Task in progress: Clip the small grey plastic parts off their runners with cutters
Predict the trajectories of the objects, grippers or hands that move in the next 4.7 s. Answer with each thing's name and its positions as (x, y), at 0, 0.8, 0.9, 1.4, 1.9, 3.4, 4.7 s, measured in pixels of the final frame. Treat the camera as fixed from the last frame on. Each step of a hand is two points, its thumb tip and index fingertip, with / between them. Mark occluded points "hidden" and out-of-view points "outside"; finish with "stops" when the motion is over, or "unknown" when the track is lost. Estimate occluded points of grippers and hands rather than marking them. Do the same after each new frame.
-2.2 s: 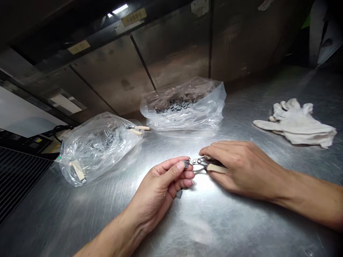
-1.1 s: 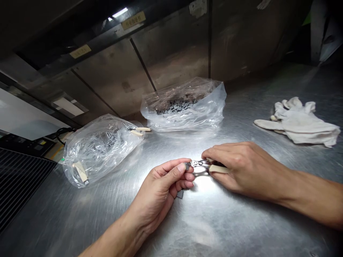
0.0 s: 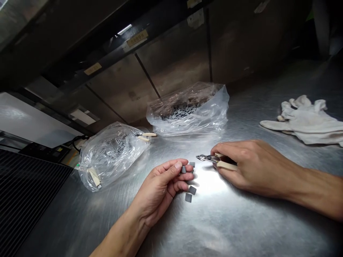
cutters with cream handles: (217, 161) (217, 163) (216, 163) (211, 169) (208, 171) (209, 174) (206, 172)
small grey plastic part: (183, 169) (185, 168) (185, 168) (185, 167) (187, 170) stops
left hand: (182, 165)/(188, 163) (182, 166)/(186, 160) (182, 166)/(185, 162) (182, 163)/(187, 170) (185, 165)/(192, 168) (192, 165)/(195, 177) (190, 164)/(190, 171)
right hand: (222, 163)/(216, 162) (222, 165)/(217, 163) (221, 165)/(217, 165) (217, 170)/(209, 166) (214, 169)/(210, 167) (222, 167)/(209, 167) (215, 168)/(206, 164)

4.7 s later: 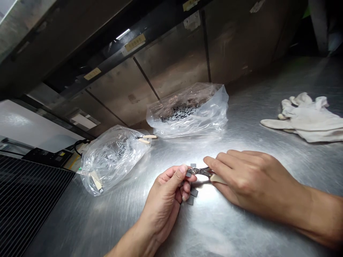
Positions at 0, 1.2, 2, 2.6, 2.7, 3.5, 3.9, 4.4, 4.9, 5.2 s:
cutters with cream handles: (208, 173) (207, 177) (211, 172) (209, 176) (209, 176) (209, 174) (214, 161) (216, 162) (215, 166) (213, 169)
left hand: (191, 166)/(191, 173) (187, 164)/(189, 175) (186, 162)/(189, 167) (187, 164)/(191, 170) (187, 163)/(191, 169) (188, 164)/(192, 170) (176, 161)/(179, 171) (196, 173)/(194, 176) (190, 167)/(185, 168) (194, 170)/(193, 167)
right hand: (217, 169)/(207, 165) (212, 176)/(206, 169) (218, 170)/(214, 169) (220, 173)/(217, 175) (219, 173)/(216, 175) (220, 172)/(217, 172) (218, 163)/(221, 163) (220, 164)/(223, 164) (220, 165)/(216, 164) (218, 168)/(213, 162)

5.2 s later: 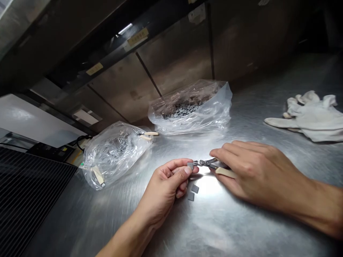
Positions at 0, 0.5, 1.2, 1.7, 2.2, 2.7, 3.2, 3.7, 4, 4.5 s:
small grey plastic part: (191, 166) (194, 167) (194, 167) (193, 168) (193, 167) (193, 168) (189, 165) (186, 166) (184, 163) (188, 164)
left hand: (195, 167)/(193, 164) (199, 168)/(199, 166) (199, 169)/(198, 167) (199, 168)/(198, 168) (199, 168)/(198, 167) (197, 168)/(197, 165) (190, 164)/(192, 162) (187, 162)/(188, 168) (185, 160)/(183, 164) (188, 165)/(187, 160)
right hand: (219, 166)/(214, 160) (218, 167)/(216, 164) (217, 167)/(217, 166) (219, 167)/(219, 168) (218, 168)/(217, 167) (220, 164)/(219, 163) (220, 164)/(220, 164) (219, 165)/(217, 164) stops

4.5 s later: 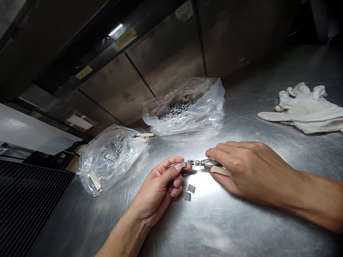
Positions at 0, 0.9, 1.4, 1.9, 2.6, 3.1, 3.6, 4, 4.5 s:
small grey plastic part: (184, 164) (188, 167) stops
left hand: (183, 165)/(182, 160) (191, 168)/(188, 159) (189, 165)/(190, 161) (189, 165)/(191, 162) (191, 166)/(192, 163) (191, 167)/(193, 164) (187, 165)/(189, 162) stops

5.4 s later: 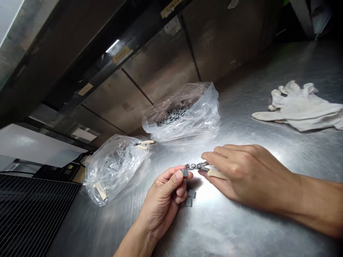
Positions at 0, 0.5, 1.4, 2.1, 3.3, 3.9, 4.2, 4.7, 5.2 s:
cutters with cream handles: (205, 168) (204, 176) (204, 176) (198, 163) (202, 160) (200, 163) stops
small grey plastic part: (190, 167) (190, 167) (190, 167) (190, 167) (182, 169) stops
left hand: (184, 170)/(185, 169) (183, 171)/(184, 170) (184, 172)/(184, 171) (173, 165)/(176, 163) (176, 166)/(182, 166) (177, 165)/(183, 168) (178, 165)/(183, 169) stops
right hand: (209, 168)/(209, 166) (208, 174)/(208, 173) (211, 176)/(212, 178) (201, 172)/(197, 165) (206, 159)/(192, 154) (207, 158)/(196, 154) (204, 158)/(195, 153) (205, 161)/(196, 155) (205, 160)/(198, 158)

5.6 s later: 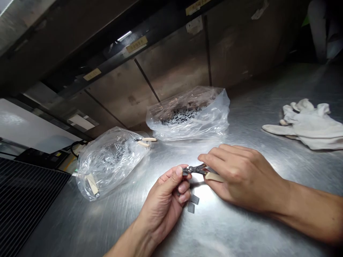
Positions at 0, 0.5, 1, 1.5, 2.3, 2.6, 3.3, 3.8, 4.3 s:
cutters with cream handles: (204, 172) (204, 172) (204, 174) (203, 176) (204, 176) (206, 163) (207, 169) stops
left hand: (185, 169)/(187, 171) (185, 169)/(185, 172) (183, 168)/(186, 170) (182, 168)/(185, 169) (184, 169)/(185, 170) (185, 168)/(187, 164) (183, 167)/(182, 165) (187, 170)/(187, 166) (188, 170)/(188, 166)
right hand: (210, 170)/(202, 165) (209, 170)/(204, 166) (211, 171)/(206, 171) (208, 175)/(200, 166) (211, 172)/(209, 177) (212, 163)/(213, 168) (212, 167)/(205, 162) (212, 168)/(210, 165) (213, 168)/(212, 168)

